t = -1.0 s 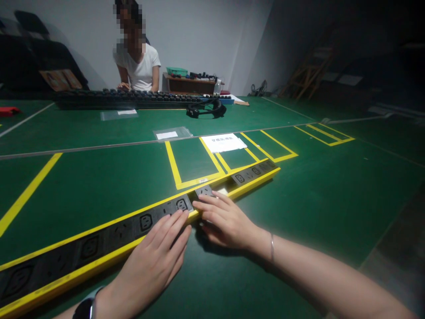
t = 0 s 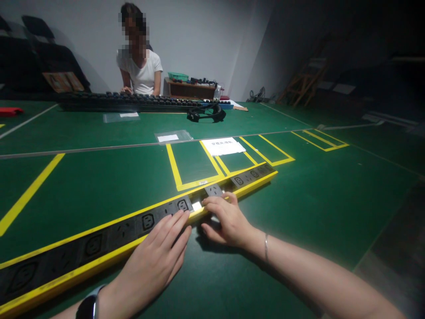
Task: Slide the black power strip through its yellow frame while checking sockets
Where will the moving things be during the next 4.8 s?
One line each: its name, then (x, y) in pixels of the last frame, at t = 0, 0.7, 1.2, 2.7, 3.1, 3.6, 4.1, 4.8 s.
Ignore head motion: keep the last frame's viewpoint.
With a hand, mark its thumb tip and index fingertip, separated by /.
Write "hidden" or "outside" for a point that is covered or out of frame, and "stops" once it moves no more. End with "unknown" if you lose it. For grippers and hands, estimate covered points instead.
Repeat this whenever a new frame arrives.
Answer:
black three-pin socket module: (213, 191) (220, 187) (221, 187) (228, 185) stops
black IEC socket module: (183, 205) (183, 205) (183, 205) (185, 202) (197, 197) (207, 193) (213, 190) (217, 189)
left hand: (186, 247)/(191, 228) (186, 246)/(192, 228) (186, 247)/(191, 230) (182, 254)/(188, 253) stops
right hand: (204, 225)/(204, 211) (207, 214)/(210, 202) (207, 215)/(209, 202) (190, 233)/(178, 218) (194, 231)/(185, 218) (196, 226)/(190, 210) (191, 226)/(195, 203) (192, 220)/(199, 198)

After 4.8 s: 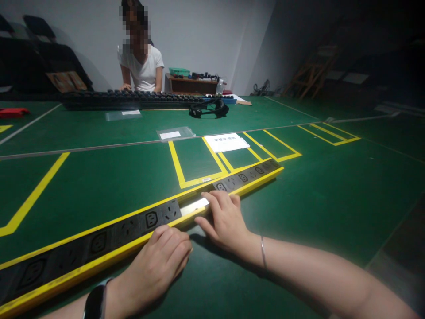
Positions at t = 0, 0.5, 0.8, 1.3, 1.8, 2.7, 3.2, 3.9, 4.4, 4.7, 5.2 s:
long yellow power strip frame with black sockets: (129, 235) (129, 235) (130, 233) (159, 215) (167, 208) (170, 206) stops
black IEC socket module: (221, 187) (238, 182) stops
black three-pin socket module: (170, 211) (170, 211) (170, 211) (170, 211) (170, 211) (200, 191) (201, 191) (200, 191) (201, 190) (203, 189) (206, 186)
left hand: (186, 250)/(192, 251) (185, 260)/(194, 259) (187, 259)/(192, 259) (183, 244)/(187, 239) (184, 231)/(183, 205) (185, 235)/(193, 212) (188, 239)/(201, 226) (184, 228)/(191, 216) (185, 229)/(191, 218) (179, 231)/(187, 221) (181, 232)/(187, 224)
right hand: (196, 218)/(202, 196) (185, 221)/(196, 216) (187, 217)/(199, 218) (209, 203)/(217, 206) (214, 199)/(223, 201) (206, 211)/(205, 198) (208, 210)/(203, 199) (204, 212)/(192, 199) (205, 210)/(193, 199) (209, 205)/(197, 198) (205, 211)/(195, 197)

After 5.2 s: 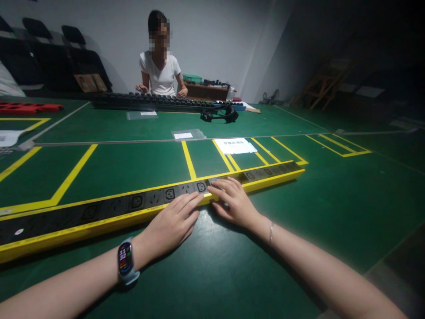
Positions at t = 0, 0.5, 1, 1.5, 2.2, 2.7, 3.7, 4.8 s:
black three-pin socket module: (217, 182) (222, 181) (223, 181) (227, 180) (237, 178) (239, 177) hidden hidden
black IEC socket module: (201, 187) (201, 187) (201, 187) (201, 187) (201, 187) (201, 187) (220, 180) (227, 177)
right hand: (215, 204)/(208, 190) (218, 199)/(215, 190) (216, 200)/(213, 190) (216, 202)/(214, 190) (224, 190)/(223, 182) (221, 192)/(220, 186) (228, 192)/(226, 182) (223, 199)/(218, 187)

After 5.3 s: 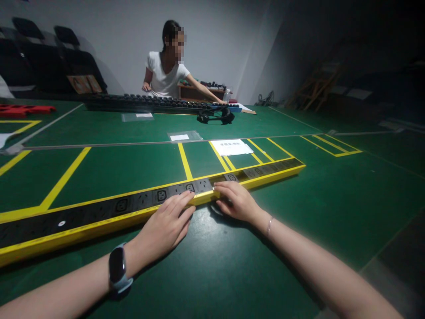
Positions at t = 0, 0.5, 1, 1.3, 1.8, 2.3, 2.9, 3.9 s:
black IEC socket module: (230, 178) (236, 176) (240, 175) stops
black three-pin socket module: (203, 185) (203, 185) (203, 185) (203, 184) (203, 185) (208, 183) (215, 180) (225, 178)
right hand: (218, 202)/(214, 190) (221, 195)/(219, 182) (218, 201)/(215, 185) (212, 216)/(203, 196) (213, 208)/(203, 194) (214, 206)/(205, 193) (211, 203)/(206, 191) (215, 197)/(212, 187)

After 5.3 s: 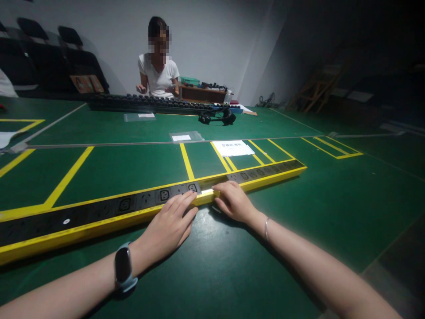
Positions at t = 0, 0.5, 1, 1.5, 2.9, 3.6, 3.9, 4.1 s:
long yellow power strip frame with black sockets: (178, 198) (178, 198) (201, 193) stops
black IEC socket module: (192, 188) (192, 188) (192, 188) (212, 182) (228, 178) (235, 175) (238, 174) (249, 172)
right hand: (218, 198)/(214, 189) (212, 196)/(216, 194) (230, 190)/(231, 186) (216, 210)/(207, 192) (220, 198)/(217, 187) (224, 188)/(224, 179) (221, 192)/(220, 182) (218, 194)/(217, 189)

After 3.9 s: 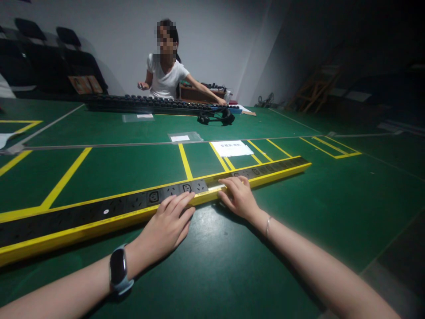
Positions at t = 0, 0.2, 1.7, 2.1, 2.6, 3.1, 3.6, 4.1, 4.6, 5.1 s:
long yellow power strip frame with black sockets: (199, 193) (199, 193) (212, 189) stops
black IEC socket module: (236, 175) (248, 173) (248, 173) (248, 173) (248, 173) (248, 173) (248, 173) (248, 173) (248, 173) hidden
black three-pin socket module: (199, 186) (199, 186) (213, 181) (218, 180) (220, 179) (224, 177) (231, 176) (236, 175) stops
right hand: (220, 192)/(219, 183) (217, 195)/(216, 189) (218, 202)/(209, 188) (222, 198)/(213, 186) (219, 196)/(211, 187) (219, 200)/(210, 188) (221, 195)/(217, 184) (222, 190)/(221, 179) (224, 185)/(225, 178) (221, 189)/(227, 190)

